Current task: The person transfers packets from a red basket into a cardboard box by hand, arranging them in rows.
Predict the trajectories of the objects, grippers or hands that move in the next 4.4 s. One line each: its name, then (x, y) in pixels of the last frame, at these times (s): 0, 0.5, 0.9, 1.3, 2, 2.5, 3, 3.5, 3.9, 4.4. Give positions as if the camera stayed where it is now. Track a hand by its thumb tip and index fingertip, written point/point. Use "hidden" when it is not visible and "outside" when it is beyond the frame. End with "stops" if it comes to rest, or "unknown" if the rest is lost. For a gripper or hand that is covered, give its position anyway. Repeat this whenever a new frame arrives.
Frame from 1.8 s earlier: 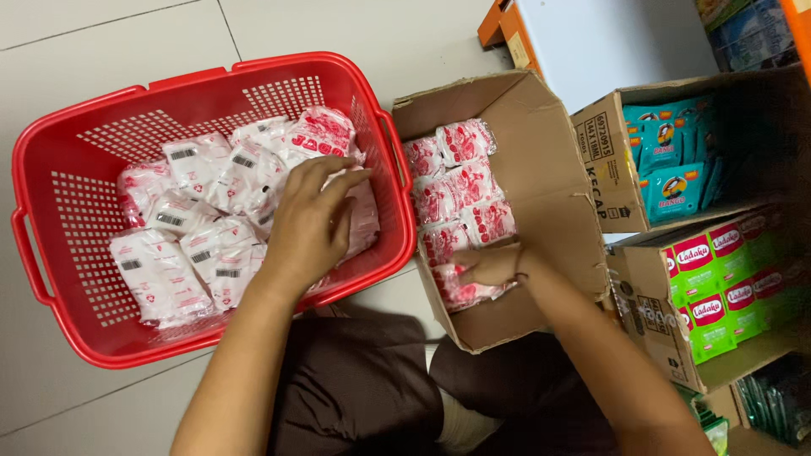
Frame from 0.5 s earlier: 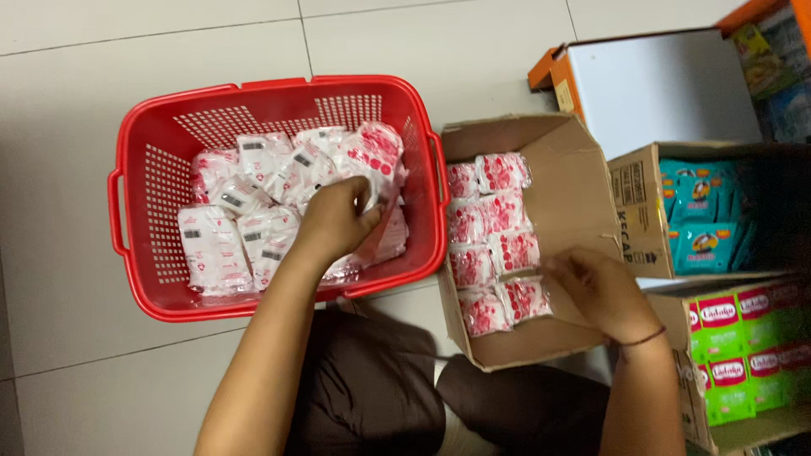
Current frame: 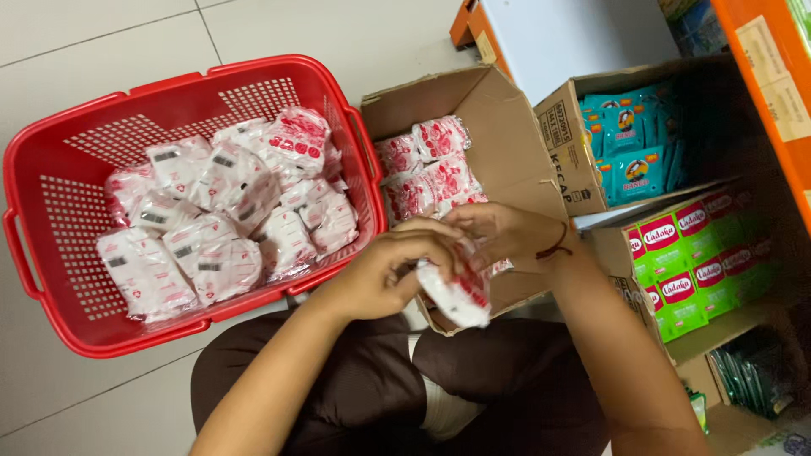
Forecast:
red and white packet: (456, 289) (465, 242) (479, 266) (483, 266) stops
red and white packet: (298, 138) (298, 138) (298, 138) (298, 138) (255, 168) (391, 245) (468, 220) (443, 228) (443, 228) hidden
red and white packet: hidden hidden hidden hidden hidden hidden hidden (249, 208) (343, 237) (458, 200)
left hand: (441, 271)/(450, 277) (374, 204)/(381, 179) (261, 210)/(256, 191) (226, 217)/(213, 201) (242, 173)/(237, 153) (393, 238)/(368, 203) (232, 193)/(231, 180) (244, 202)/(241, 193) (303, 236)/(315, 237) (309, 214)/(319, 174)
right hand: (470, 273)/(438, 231) (465, 237)/(464, 227) (480, 251)/(476, 246) (327, 141)/(328, 121) (265, 216)/(254, 167) (411, 240)/(393, 220) (479, 220)/(472, 208) (426, 173)/(439, 168) (373, 215)/(352, 155) (460, 204)/(450, 186)

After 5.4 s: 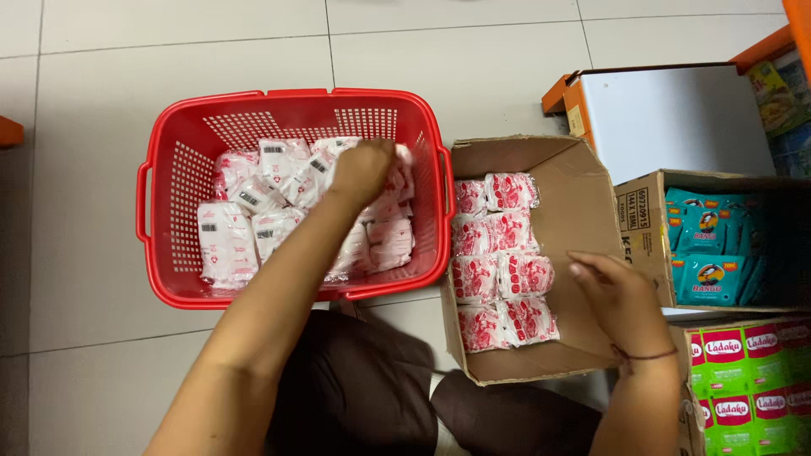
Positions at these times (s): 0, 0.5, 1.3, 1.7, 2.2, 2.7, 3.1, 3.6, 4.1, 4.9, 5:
red and white packet: (393, 171) (525, 243) (535, 229) (517, 236) (528, 225) stops
red and white packet: hidden hidden hidden (382, 240) (391, 238) (484, 258) (489, 220) (480, 231) stops
red and white packet: hidden hidden hidden hidden hidden hidden hidden (382, 226) (438, 200) (480, 192) (483, 191)
left hand: (379, 160)/(383, 162) (517, 223)/(509, 162) (420, 225)/(423, 200) (384, 236)/(388, 221) (390, 227)/(405, 219) (468, 281)/(451, 292) (366, 230)/(371, 211) (372, 244)/(380, 238) (428, 213)/(412, 224) (306, 207)/(310, 190) (312, 228)/(322, 218)
right hand: (575, 272)/(571, 256) (520, 268)/(524, 242) (565, 225)/(545, 208) (524, 222)/(525, 216) (563, 250)/(561, 239) (473, 310)/(481, 201) (490, 255)/(492, 197) (474, 237)/(482, 209) (514, 239)/(482, 246) (476, 193)/(488, 185) (477, 193)/(497, 187)

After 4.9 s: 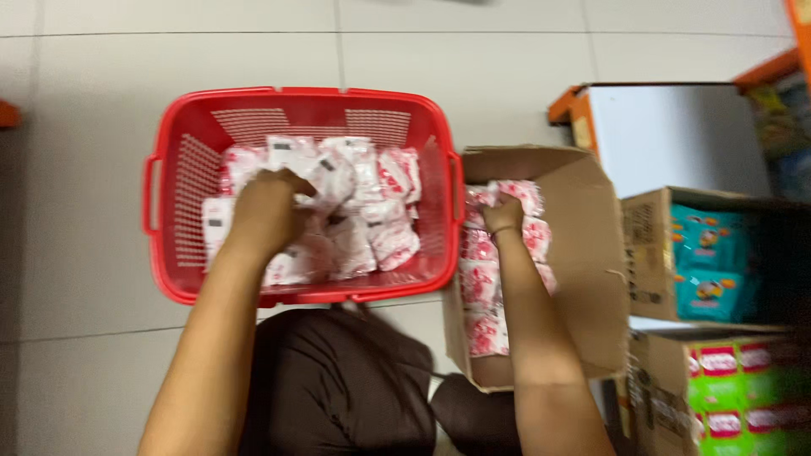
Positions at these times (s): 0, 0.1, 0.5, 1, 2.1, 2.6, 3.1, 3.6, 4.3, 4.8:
red and white packet: (298, 260) (298, 260) (305, 256) (498, 263) (526, 201) stops
red and white packet: (290, 238) (290, 238) (290, 238) (290, 238) (288, 247) (289, 246) (545, 284) (488, 328) (485, 339) (485, 339)
red and white packet: (218, 228) (218, 228) (218, 228) (218, 228) (218, 228) (218, 228) (218, 228) (218, 228) (237, 254) (220, 248)
left hand: (306, 212)/(312, 196) (311, 234)/(322, 224) (305, 250)/(312, 247) (459, 260)/(457, 260) (275, 233)/(299, 211) (278, 256)/(295, 225) (431, 294)/(441, 285) (383, 247)/(388, 232) (242, 248)/(244, 216) (183, 243)/(203, 233)
right hand: (477, 204)/(489, 196) (478, 204)/(498, 199) (514, 214)/(526, 212) (521, 267)/(513, 259) (575, 252)/(567, 242) (527, 322)/(509, 300) (545, 281)/(537, 276) (491, 339)/(502, 333) (500, 316)/(531, 343) (525, 322)/(534, 339)

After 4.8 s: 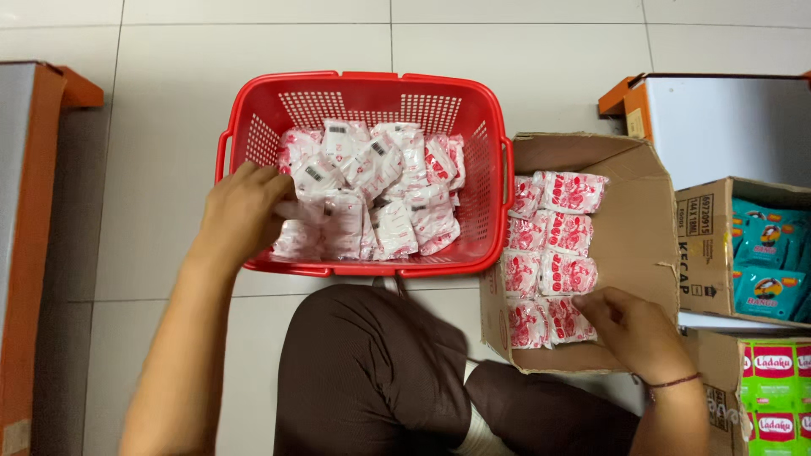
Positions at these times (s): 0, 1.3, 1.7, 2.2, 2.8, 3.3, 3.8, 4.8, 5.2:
red and white packet: (289, 218) (572, 321) (581, 317) stops
red and white packet: hidden (303, 235) (298, 234) (467, 273) (542, 287) (567, 283) (522, 265) (531, 267) (531, 267)
red and white packet: hidden hidden hidden (352, 216) (352, 216) (352, 216) (352, 216) (385, 232) (521, 301)
left hand: (261, 210)/(279, 202) (311, 222)/(328, 190) (295, 210)/(294, 194) (449, 302)/(436, 297) (517, 291)/(517, 259) (554, 284)/(550, 262) (327, 186)/(323, 164) (368, 242)/(355, 246) (497, 311)/(499, 306)
right hand: (577, 302)/(585, 320) (558, 292)/(575, 283) (567, 317)/(578, 310) (551, 307)/(543, 264) (547, 278)/(547, 260) (581, 280)/(574, 264) (526, 259)/(519, 242) (527, 304)/(535, 276) (527, 295)/(511, 276)

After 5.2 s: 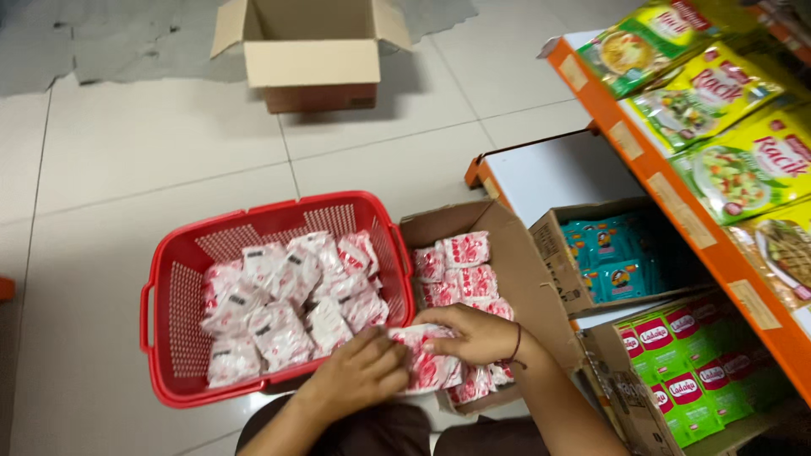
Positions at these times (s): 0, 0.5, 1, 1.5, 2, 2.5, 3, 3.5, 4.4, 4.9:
red and white packet: (426, 356) (496, 305) (493, 308) (494, 314) (487, 319) (485, 313) (486, 316) (485, 314) (492, 307) (492, 307)
red and white packet: (280, 334) (280, 334) (280, 334) (280, 334) (280, 334) (278, 327) (288, 330) (288, 342) (402, 263) (475, 298)
left hand: (403, 370)/(404, 365) (382, 313)/(369, 303) (377, 315)/(366, 303) (375, 315)/(367, 303) (364, 315)/(358, 301) (272, 331)/(259, 332) (283, 332)/(278, 328) (295, 334)/(296, 332) (385, 292)/(389, 257) (470, 307)/(464, 312)
right hand: (423, 348)/(410, 336) (507, 297)/(497, 287) (501, 296)/(493, 288) (500, 301)/(489, 295) (497, 308)/(495, 295) (496, 313)/(497, 304) (495, 318)/(494, 308) (494, 313)/(494, 307) (491, 265)/(490, 267) (475, 303)/(456, 271)

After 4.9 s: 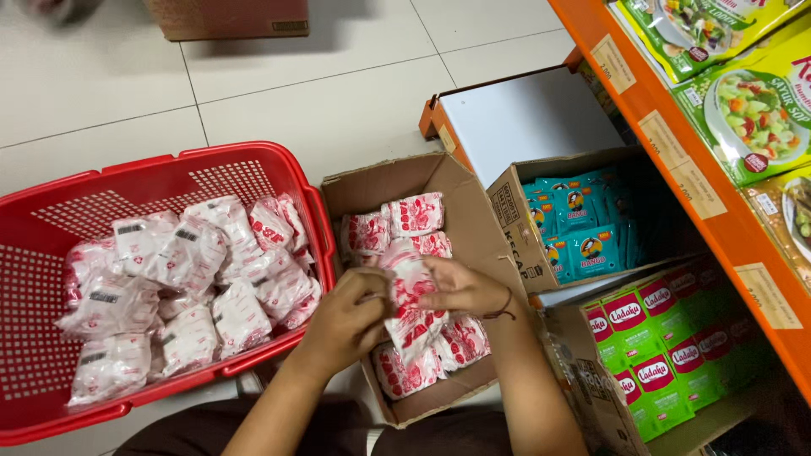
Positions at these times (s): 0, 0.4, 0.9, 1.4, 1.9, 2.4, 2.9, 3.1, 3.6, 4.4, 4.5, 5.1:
red and white packet: (408, 291) (433, 243) (352, 285) (366, 273) stops
red and white packet: hidden hidden hidden hidden hidden (233, 273) (233, 273) (233, 273) (265, 283) (194, 249) (221, 243) (385, 239)
left hand: (393, 311)/(386, 317) (276, 250)/(262, 222) (204, 254)/(181, 229) (143, 245)/(122, 228) (158, 239)/(141, 220) (180, 241)/(162, 224) (62, 261)/(58, 236) (27, 263)/(26, 240) (99, 255)/(90, 234) (222, 246)/(226, 239) (227, 250)/(215, 236) (278, 256)/(266, 222)
right hand: (405, 300)/(386, 256) (436, 254)/(444, 233) (358, 283)/(367, 294) (356, 247)/(388, 247) (387, 222)/(392, 224) (412, 256)/(414, 219) (386, 211)/(396, 202) (265, 251)/(255, 238) (288, 267)/(285, 266) (198, 319)/(200, 313) (241, 333)/(235, 319) (412, 231)/(401, 215)

